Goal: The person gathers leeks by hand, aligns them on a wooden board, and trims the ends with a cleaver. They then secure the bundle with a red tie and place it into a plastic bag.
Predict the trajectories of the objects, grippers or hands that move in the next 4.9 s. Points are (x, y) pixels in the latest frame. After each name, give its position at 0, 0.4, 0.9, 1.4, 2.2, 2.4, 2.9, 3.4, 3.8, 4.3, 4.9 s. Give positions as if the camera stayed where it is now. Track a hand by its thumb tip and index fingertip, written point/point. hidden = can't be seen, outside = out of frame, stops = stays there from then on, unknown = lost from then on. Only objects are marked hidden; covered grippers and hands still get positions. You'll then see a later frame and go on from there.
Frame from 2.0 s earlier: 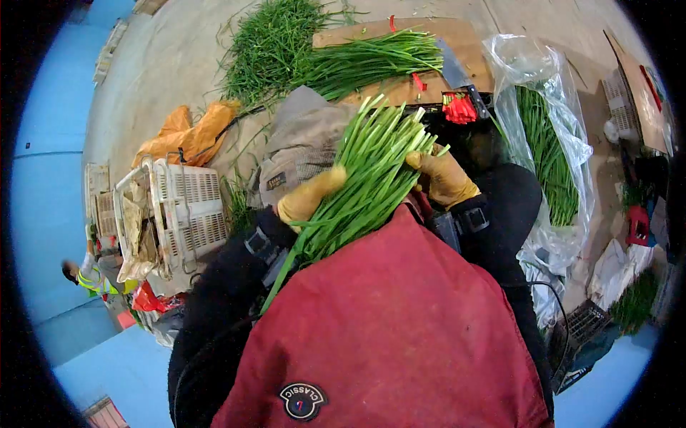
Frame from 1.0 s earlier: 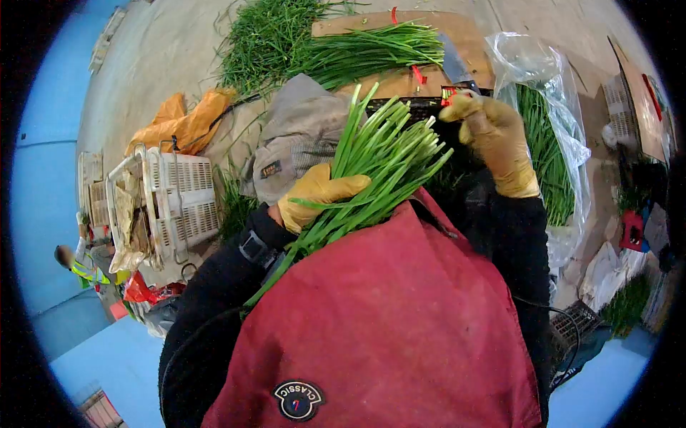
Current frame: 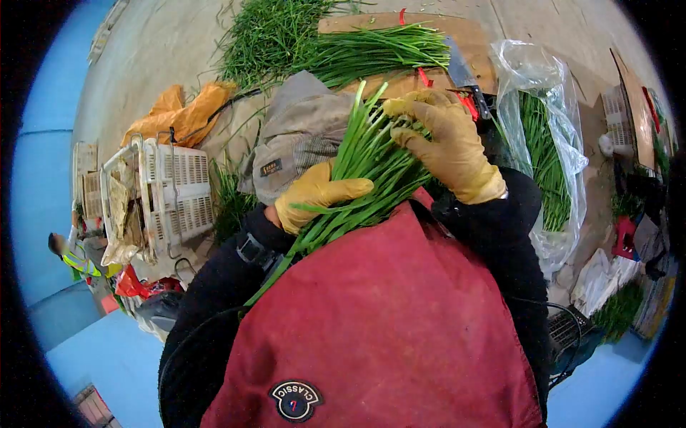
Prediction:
bunch of green leeks: (364, 174) (369, 173) (373, 174) (375, 172) (385, 176) (384, 173) (380, 171) (375, 155) (374, 162) (385, 165) (387, 179)
left hand: (374, 183)/(389, 170) (375, 189)/(384, 174) (379, 193)/(387, 177) (377, 192)/(384, 175) (382, 205)/(387, 174) (379, 204)/(384, 169) (375, 200)/(378, 170) (376, 177)/(376, 139) (350, 140)/(370, 149) (380, 191)/(390, 168) (386, 199)/(397, 187)
right hand: (403, 132)/(399, 108) (419, 114)/(420, 110) (404, 139)/(402, 131) (455, 124)/(454, 122) (441, 133)/(438, 122) (462, 124)/(459, 116) (458, 158)/(452, 153) (411, 131)/(399, 114) (427, 161)/(410, 125) (466, 121)/(457, 100) (419, 140)/(406, 131)

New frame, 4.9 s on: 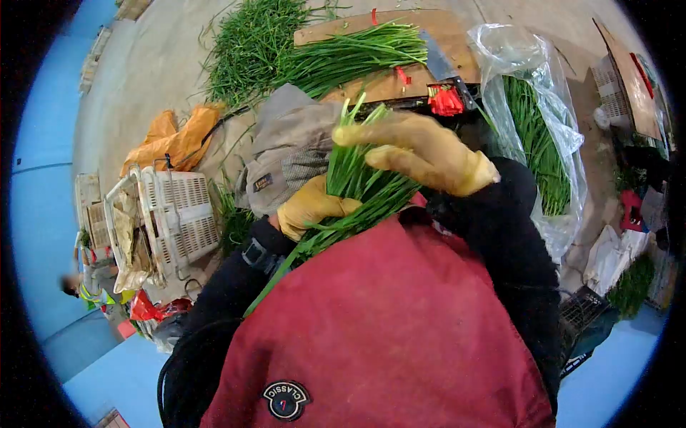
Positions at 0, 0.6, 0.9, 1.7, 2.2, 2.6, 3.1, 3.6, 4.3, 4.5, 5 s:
bunch of green leeks: (364, 187) (369, 176) (372, 171) (327, 186) (415, 79) (354, 20) (364, 1) (374, 63) (370, 62) (368, 61) (368, 52)
left hand: (365, 208)/(377, 194) (345, 168)/(375, 181) (359, 170)/(378, 192) (448, 166)/(462, 118) (401, 180)/(423, 68) (399, 38)/(402, 18) (347, 3)/outside (377, 50)/(381, 23) (391, 62)/(395, 24) (391, 59)/(395, 21) (416, 51)/(417, 13)
right hand: (387, 147)/(377, 138) (407, 176)/(387, 148) (401, 129)/(365, 101) (416, 150)/(389, 123) (567, 81)/(560, 56) (484, 6)/outside (549, 26)/(534, 8) (474, 53)/(467, 48) (442, 61)/(440, 53) (520, 92)/(518, 85) (512, 184)/(524, 189)

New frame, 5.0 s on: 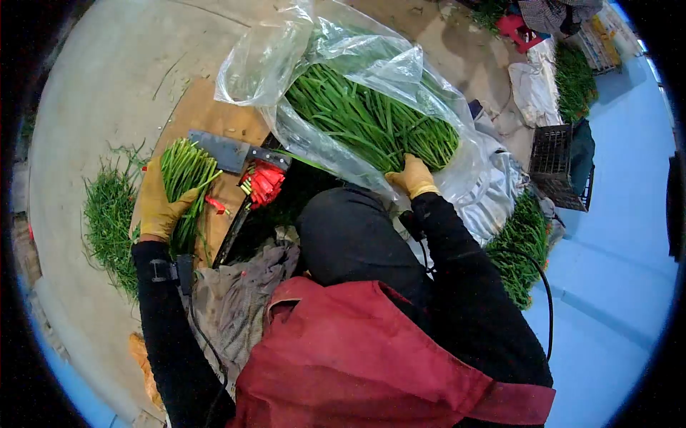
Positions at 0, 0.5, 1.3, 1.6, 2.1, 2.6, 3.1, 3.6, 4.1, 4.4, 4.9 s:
bunch of green leeks: (182, 184) (172, 193) stops
left hand: (193, 194)/(159, 156) (217, 212)/(178, 172) (225, 233)/(183, 191) (228, 235)/(187, 194) unknown
right hand: (390, 175)/(406, 161) (384, 182)/(394, 167) (389, 166)/(397, 152) (379, 181)/(388, 160) (383, 183)/(388, 163) (403, 167)/(399, 159) (396, 179)/(387, 170) (375, 177)/(378, 165) (376, 180)/(378, 168) (376, 184)/(375, 168) (377, 184)/(372, 175)

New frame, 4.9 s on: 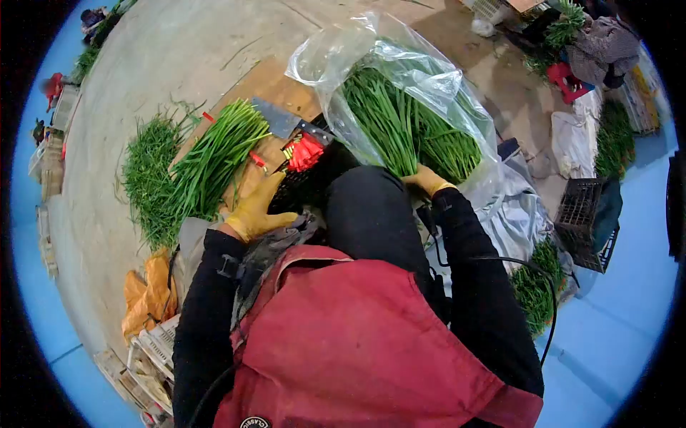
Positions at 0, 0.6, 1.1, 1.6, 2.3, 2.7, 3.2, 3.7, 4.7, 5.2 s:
bunch of green leeks: (386, 123) (384, 118) (394, 118) (383, 120) (397, 113) (416, 115) (411, 119) (386, 121) (246, 231) (185, 278)
right hand: (401, 178)/(399, 170) (398, 174)/(401, 163) (418, 167)/(413, 155) (403, 166)/(400, 159) (434, 156)/(426, 141) (454, 160)/(447, 144) (434, 203)/(431, 177) (418, 227)/(418, 178) (373, 301)/(353, 266) (331, 260)/(302, 201)

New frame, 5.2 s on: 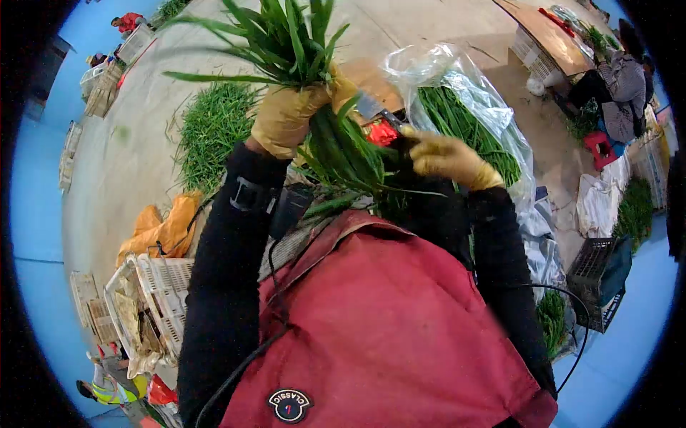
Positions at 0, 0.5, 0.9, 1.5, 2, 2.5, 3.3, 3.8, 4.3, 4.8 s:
bunch of green leeks: (322, 118) (283, 157) (265, 155) (227, 105) (237, 100) (217, 116) (223, 141) (213, 142) (209, 142) (206, 200)
left hand: (336, 95)/(329, 86) (184, 55)/(184, 76) (165, 112)/(173, 117) (146, 67)/(157, 74) (181, 27)/(188, 47) (109, 84)/(123, 94) (120, 122)/(137, 136) (104, 137)/(122, 147) (100, 140)/(117, 149) (93, 229)/(108, 213)
right hand: (419, 170)/(404, 129) (347, 165)/(326, 150) (350, 183)/(335, 172) (393, 180)/(389, 166) (332, 146)/(332, 117) (359, 177)/(346, 163) (366, 156)/(361, 147) (357, 177)/(352, 170) (357, 177)/(354, 174) (354, 148)/(338, 151)

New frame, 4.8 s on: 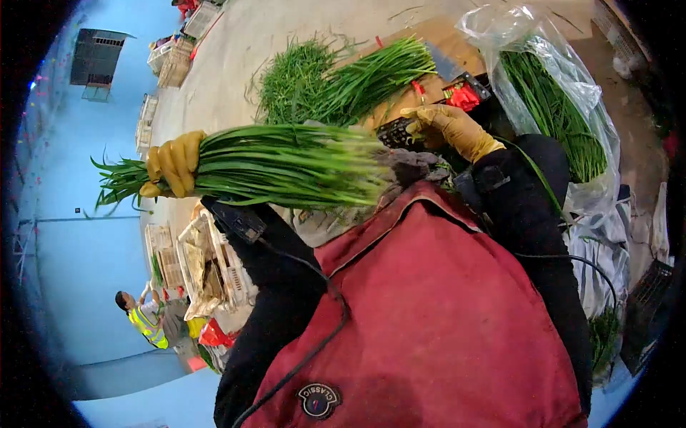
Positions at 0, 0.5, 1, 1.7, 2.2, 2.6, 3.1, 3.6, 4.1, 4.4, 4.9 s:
bunch of green leeks: (255, 164) (249, 165) (249, 149) (266, 128) (258, 126) (271, 119) (280, 116) (259, 98) (272, 92) (264, 96) (267, 99)
left hand: (142, 194)/(154, 180) (145, 205)/(158, 185) (155, 189)/(171, 170) (164, 124)/(183, 140) (157, 124)/(178, 129) (172, 106)/(194, 114) (179, 99)/(199, 110) (156, 92)/(176, 99) (165, 82)/(187, 89) (163, 88)/(183, 95) (166, 89)/(186, 95)
right hand: (423, 111)/(407, 114) (383, 156)/(388, 168) (345, 148)/(342, 154) (392, 154)/(375, 131) (440, 145)/(430, 135) (400, 108)/(388, 107) (414, 107)/(406, 107) (423, 143)/(420, 145) (404, 106)/(393, 105) (427, 123)/(424, 130) (408, 123)/(402, 124)

